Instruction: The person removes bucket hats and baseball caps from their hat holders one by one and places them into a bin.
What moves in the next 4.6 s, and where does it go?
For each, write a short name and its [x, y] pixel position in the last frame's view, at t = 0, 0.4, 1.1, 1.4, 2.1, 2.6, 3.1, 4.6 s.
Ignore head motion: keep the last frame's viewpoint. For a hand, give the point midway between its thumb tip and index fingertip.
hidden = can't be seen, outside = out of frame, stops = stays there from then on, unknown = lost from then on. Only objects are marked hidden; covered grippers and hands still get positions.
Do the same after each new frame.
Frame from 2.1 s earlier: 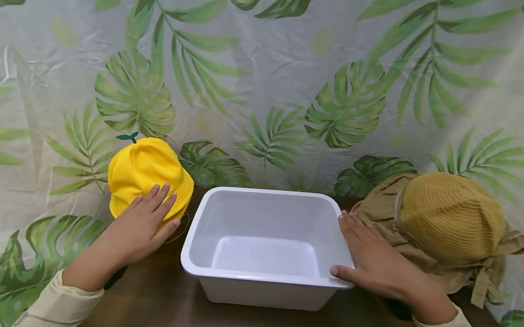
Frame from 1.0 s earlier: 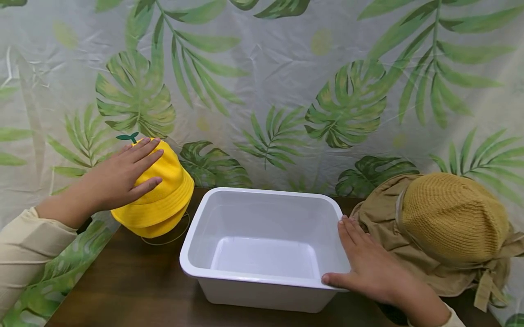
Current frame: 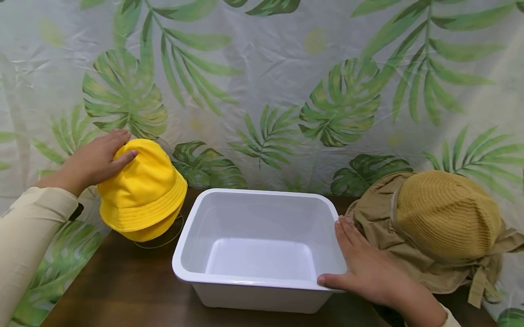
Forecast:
yellow bucket hat with green sprout: [143, 184] [144, 185] [143, 186] [142, 185] [142, 180] [144, 175] [156, 172] [262, 234]
left hand: [140, 144] [143, 145] [143, 144] [142, 142] [143, 130] [147, 123] [163, 118] [281, 190]

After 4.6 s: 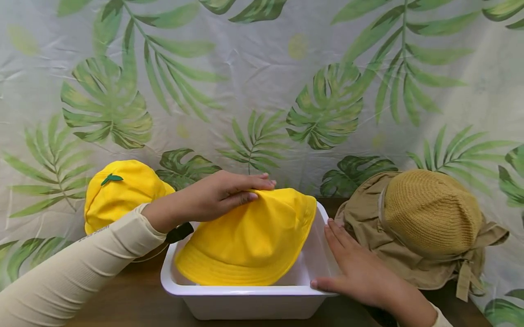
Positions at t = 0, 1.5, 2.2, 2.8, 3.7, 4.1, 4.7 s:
yellow bucket hat with green sprout: [250, 238] [249, 262] stops
yellow bucket hat with green sprout: [124, 194] [124, 194] [124, 194] [124, 194] [124, 194] [124, 194] [129, 208]
left hand: [268, 193] [276, 240] [274, 239] [256, 214] [165, 157] [140, 154] [131, 158]

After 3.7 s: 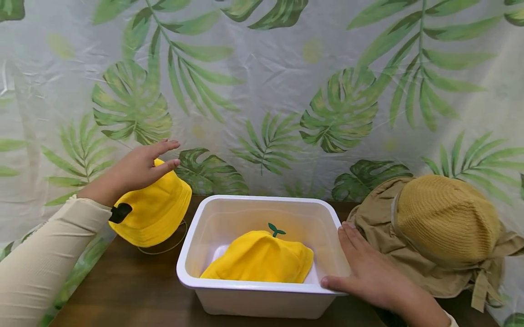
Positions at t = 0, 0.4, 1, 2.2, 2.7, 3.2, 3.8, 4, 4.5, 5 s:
left hand: [184, 155] [161, 152] [152, 156] stops

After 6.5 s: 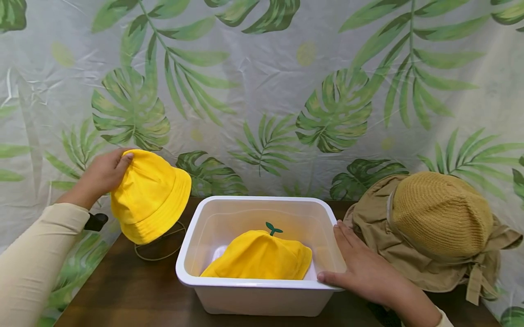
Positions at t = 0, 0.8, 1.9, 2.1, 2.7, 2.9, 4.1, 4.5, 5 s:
yellow bucket hat with green sprout: [150, 195] [149, 188] [155, 179] [162, 178] [189, 185] [206, 192] [258, 238] [263, 245] [263, 251]
left hand: [140, 152] [132, 143] [156, 127] [169, 128] [202, 133] [222, 144] [284, 212] [287, 222] [289, 228]

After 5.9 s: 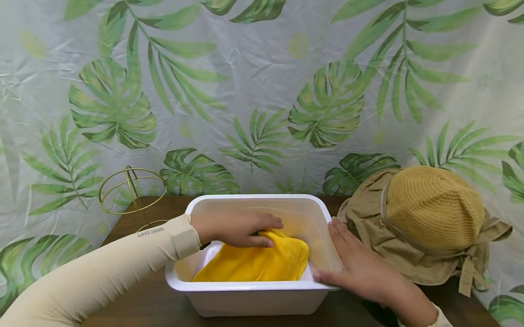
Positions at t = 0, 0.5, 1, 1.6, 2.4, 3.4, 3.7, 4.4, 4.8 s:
left hand: [281, 235] [232, 216] [198, 236] [198, 251] [198, 251] unknown
right hand: [325, 244] [325, 244] [325, 244] [324, 244] [423, 187] [441, 177] stops

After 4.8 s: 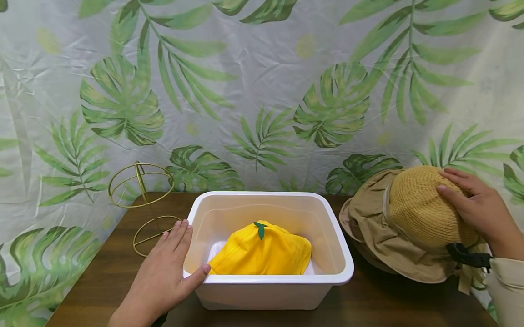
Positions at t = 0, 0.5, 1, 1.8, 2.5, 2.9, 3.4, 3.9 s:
straw hat with khaki fabric brim: [419, 222] [419, 222] [420, 221] [426, 212] [422, 200] [412, 192] [386, 177] [352, 173]
right hand: [441, 177] [441, 178] [443, 180] [464, 165] [465, 150] [451, 140] [421, 122] [381, 118]

